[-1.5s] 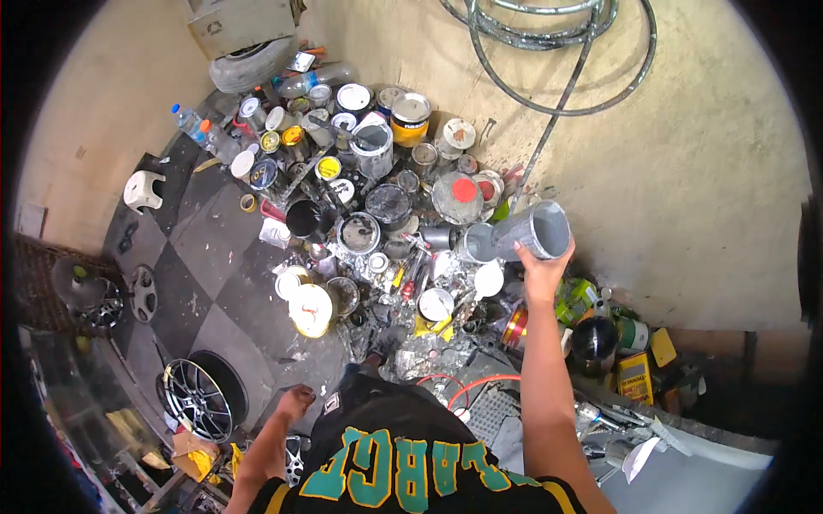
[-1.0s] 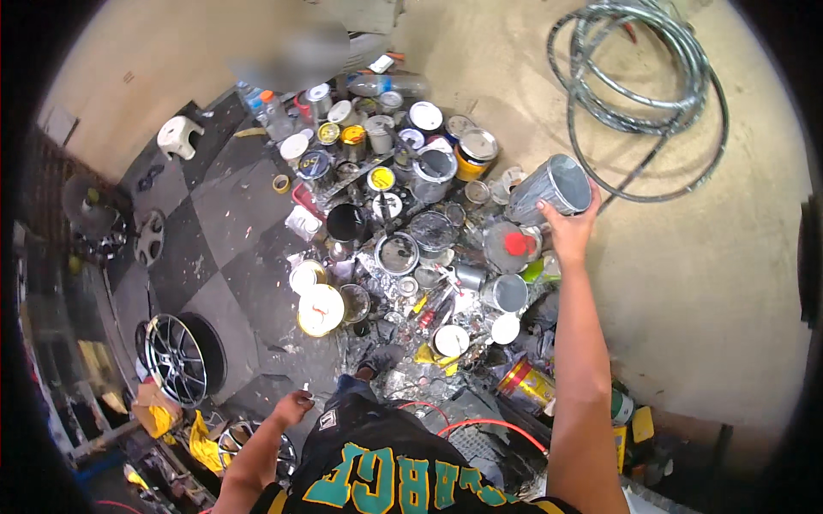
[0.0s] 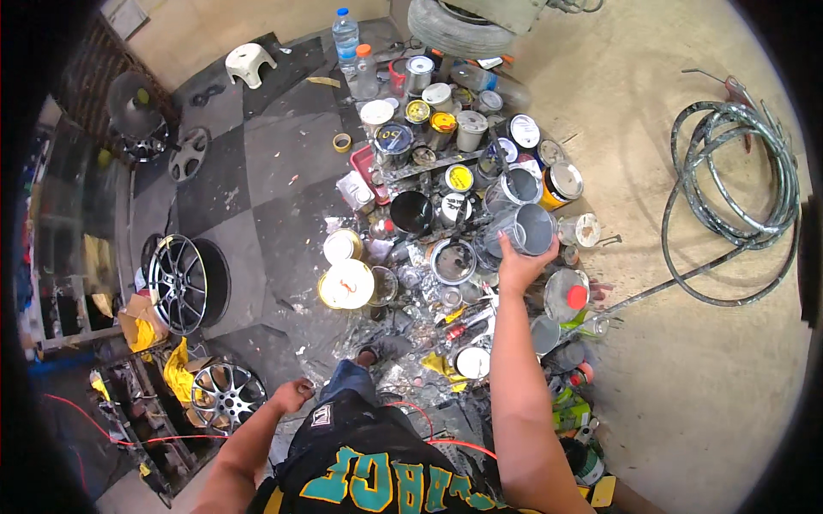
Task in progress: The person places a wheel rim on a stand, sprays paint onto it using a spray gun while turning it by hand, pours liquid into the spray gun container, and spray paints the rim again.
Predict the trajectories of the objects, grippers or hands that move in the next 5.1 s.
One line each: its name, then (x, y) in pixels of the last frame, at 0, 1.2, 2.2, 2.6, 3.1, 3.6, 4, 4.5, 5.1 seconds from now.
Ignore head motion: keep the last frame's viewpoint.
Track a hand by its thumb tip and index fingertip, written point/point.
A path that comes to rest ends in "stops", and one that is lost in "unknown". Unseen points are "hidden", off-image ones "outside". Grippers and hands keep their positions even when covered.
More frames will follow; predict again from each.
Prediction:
green and white can with gold interior: (347, 285) (352, 283) outside outside outside outside outside outside outside
left hand: (314, 393)/(309, 387) (346, 272)/(347, 269) outside/(394, 512) outside outside outside unknown
right hand: (504, 234)/(556, 235) (414, 458)/(431, 443) outside/(369, 503) outside outside unknown

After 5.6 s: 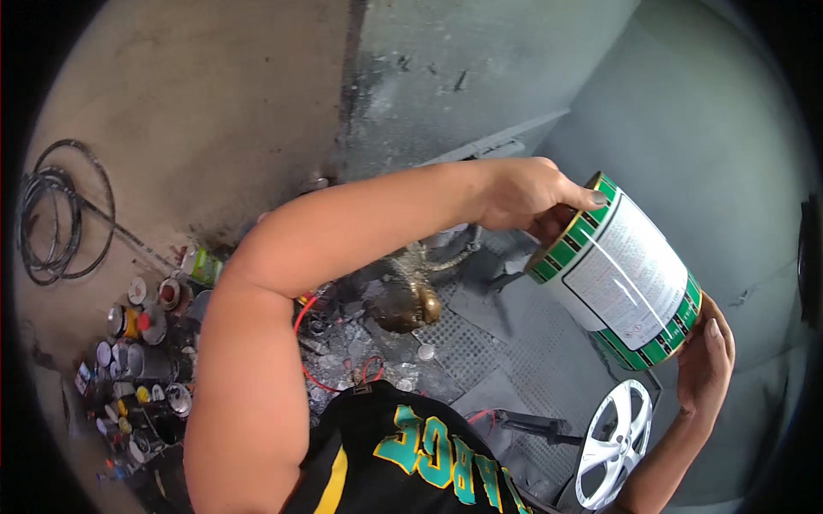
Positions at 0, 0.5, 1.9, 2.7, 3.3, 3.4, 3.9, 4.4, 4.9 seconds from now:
green and white can with gold interior: (617, 272) (612, 272) (356, 445) (261, 460) (274, 466) stops
left hand: (602, 197)/(589, 230) (596, 186)/(588, 218) (368, 432)/(360, 430) (278, 452)/(277, 452) (223, 435)/(232, 429) (215, 429)/(224, 422) (230, 424)/(243, 418) (249, 401)/(266, 401) (374, 480)/(372, 479)
right hand: (713, 316)/(694, 287) (709, 325)/(689, 291) (457, 455)/(457, 457) outside outside outside outside outside outside/(444, 512)

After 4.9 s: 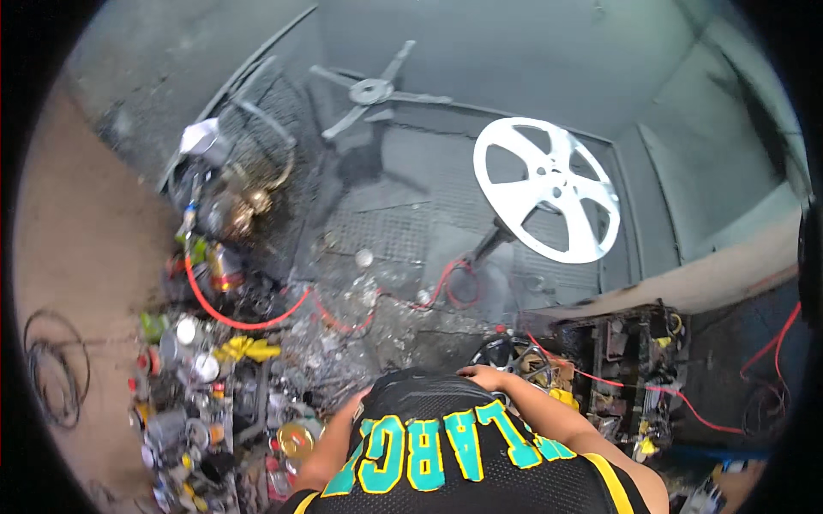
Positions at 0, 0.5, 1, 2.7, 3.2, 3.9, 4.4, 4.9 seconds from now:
spray gun with cup and paper strainer: (202, 154) (202, 154) (202, 154) (190, 165) (248, 177) (370, 237) (370, 292) (365, 297)
left hand: (366, 386)/(372, 388) (345, 317)/(345, 315) (442, 189)/(452, 198) (186, 231)/(183, 236) (231, 254)/(228, 263) (396, 348)/(384, 332) (348, 312)/(357, 312) (346, 313)/(356, 317)
right hand: (458, 383)/(458, 377) (498, 332)/(497, 339) (634, 241)/(605, 228) (456, 320)/(463, 321) (372, 277)/(381, 267) (347, 276)/(351, 247) (375, 336)/(364, 307) (370, 338)/(360, 311)

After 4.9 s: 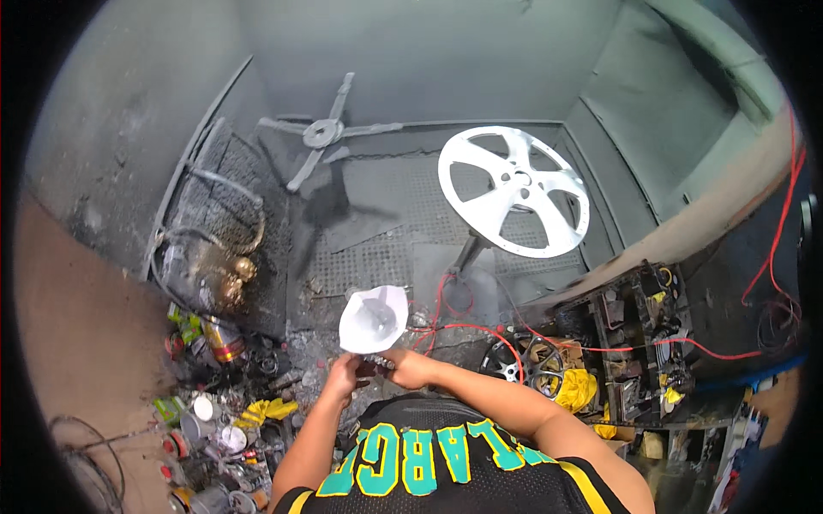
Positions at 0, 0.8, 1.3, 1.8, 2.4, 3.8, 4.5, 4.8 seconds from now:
spray gun with cup and paper strainer: (373, 339) (364, 337) (384, 312) (488, 278) (599, 286) (679, 294) (675, 315) (702, 324)
left hand: (357, 357)/(368, 358) (358, 365)/(360, 353) (374, 372)/(368, 359) (407, 406)/(409, 405) (421, 366)/(419, 363) (438, 258)/(444, 243) (462, 258)/(471, 232) (471, 318)/(485, 312)
right hand: (386, 374)/(370, 352) (382, 375)/(364, 348) (405, 355)/(371, 326) (457, 349)/(437, 316) (563, 359)/(542, 310) (636, 322)/(641, 303) (643, 347)/(644, 338) (659, 334)/(672, 329)

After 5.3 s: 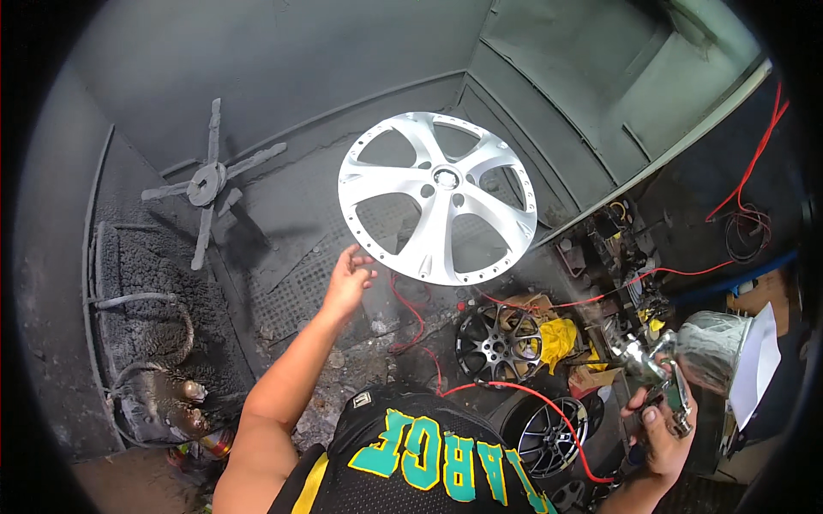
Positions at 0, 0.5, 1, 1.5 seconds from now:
silver five-spoke wheel rim: (437, 197) (454, 194) (464, 190) (462, 189)
left hand: (370, 276)/(366, 251) (430, 347)/(440, 310) (436, 316)/(441, 277) (454, 390)/(462, 391)
right hand: (651, 411)/(657, 363) (649, 419)/(640, 374) (651, 405)/(650, 367) (647, 407)/(650, 364)

